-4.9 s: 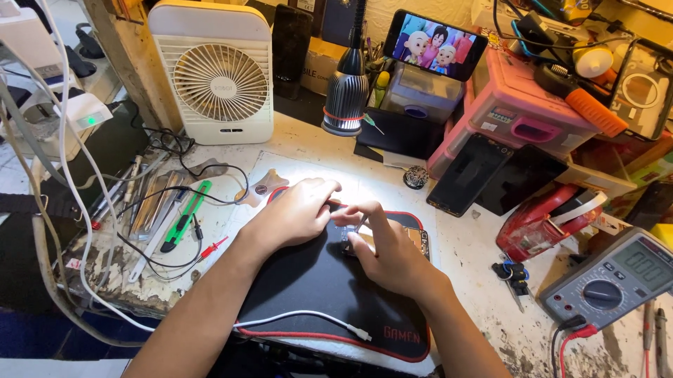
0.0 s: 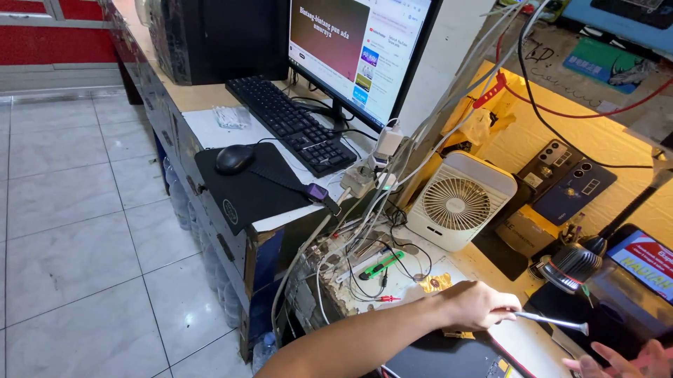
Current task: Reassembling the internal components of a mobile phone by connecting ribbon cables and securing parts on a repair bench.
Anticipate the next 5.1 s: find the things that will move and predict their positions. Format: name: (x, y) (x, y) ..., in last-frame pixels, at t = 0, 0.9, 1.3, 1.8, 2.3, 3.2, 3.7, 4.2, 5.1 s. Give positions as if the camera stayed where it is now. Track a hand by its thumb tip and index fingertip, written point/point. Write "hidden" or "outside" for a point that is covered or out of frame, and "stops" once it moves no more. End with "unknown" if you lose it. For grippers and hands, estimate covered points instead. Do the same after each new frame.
silver precision screwdriver: (549, 320) (543, 367) (532, 365) (543, 367) (556, 373) (555, 373) (545, 373) (535, 372) (548, 372)
left hand: (515, 318)/(520, 318) (491, 318)/(493, 316) (488, 342)/(488, 340) (492, 351)/(498, 347) (503, 359)/(510, 355) (506, 357)/(510, 353) (489, 339)/(489, 338) (492, 306)/(497, 317) (498, 351)/(504, 347)
right hand: (635, 328)/(587, 343) (533, 366)/(564, 363) (523, 368)/(548, 359) (538, 369)/(569, 361) (542, 371)/(579, 366) (539, 372)/(578, 367) (535, 371)/(564, 361) (524, 371)/(549, 357) (538, 371)/(569, 362)

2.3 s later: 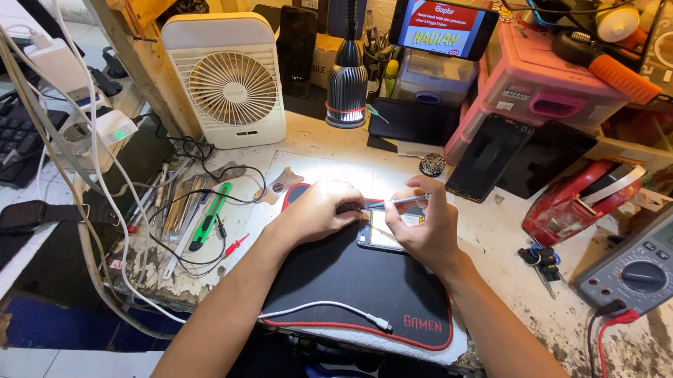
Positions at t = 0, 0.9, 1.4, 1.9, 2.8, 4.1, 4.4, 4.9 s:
silver precision screwdriver: (395, 202) (396, 202) (389, 208) (384, 211) (390, 205) stops
left hand: (360, 216)/(364, 209) (361, 214)/(363, 208) (345, 206)/(346, 204) (327, 179)/(336, 185) (352, 214)/(356, 205) (354, 220)/(353, 213) stops
right hand: (388, 206)/(406, 184) (387, 208)/(406, 185) (384, 210)/(396, 188) (377, 215)/(386, 191) (385, 209)/(399, 185) stops

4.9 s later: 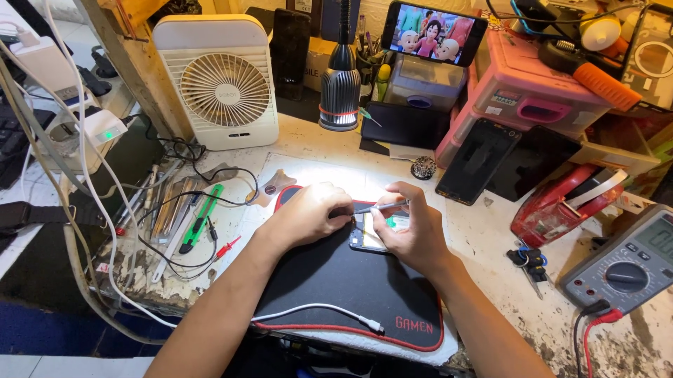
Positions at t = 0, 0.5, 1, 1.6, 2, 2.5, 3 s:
right hand: (375, 215)/(389, 189) (373, 215)/(387, 190) (376, 212)/(390, 189) (378, 210)/(395, 185) (377, 212)/(394, 186) (377, 212)/(395, 184) (378, 210)/(402, 175)

